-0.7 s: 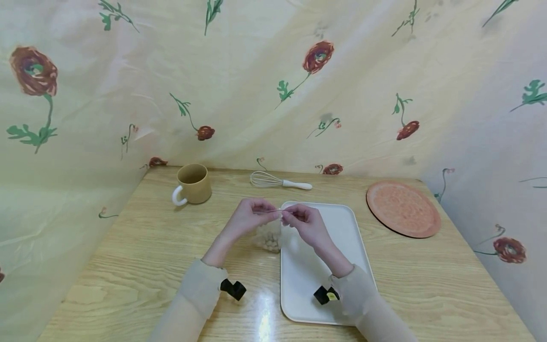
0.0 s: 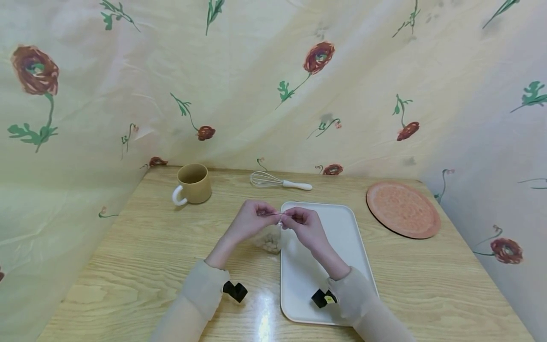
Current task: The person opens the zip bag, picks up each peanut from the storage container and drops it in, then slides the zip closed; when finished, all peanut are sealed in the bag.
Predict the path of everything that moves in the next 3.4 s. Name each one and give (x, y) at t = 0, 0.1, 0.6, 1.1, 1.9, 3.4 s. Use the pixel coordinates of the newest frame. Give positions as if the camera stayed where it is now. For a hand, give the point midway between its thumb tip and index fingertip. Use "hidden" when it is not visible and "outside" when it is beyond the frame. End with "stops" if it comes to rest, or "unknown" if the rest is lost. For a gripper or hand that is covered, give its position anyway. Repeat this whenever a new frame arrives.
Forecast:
left hand: (290, 217) (290, 217) (291, 217) (289, 213) (283, 210) (263, 209)
right hand: (290, 217) (290, 217) (291, 216) (293, 213) stops

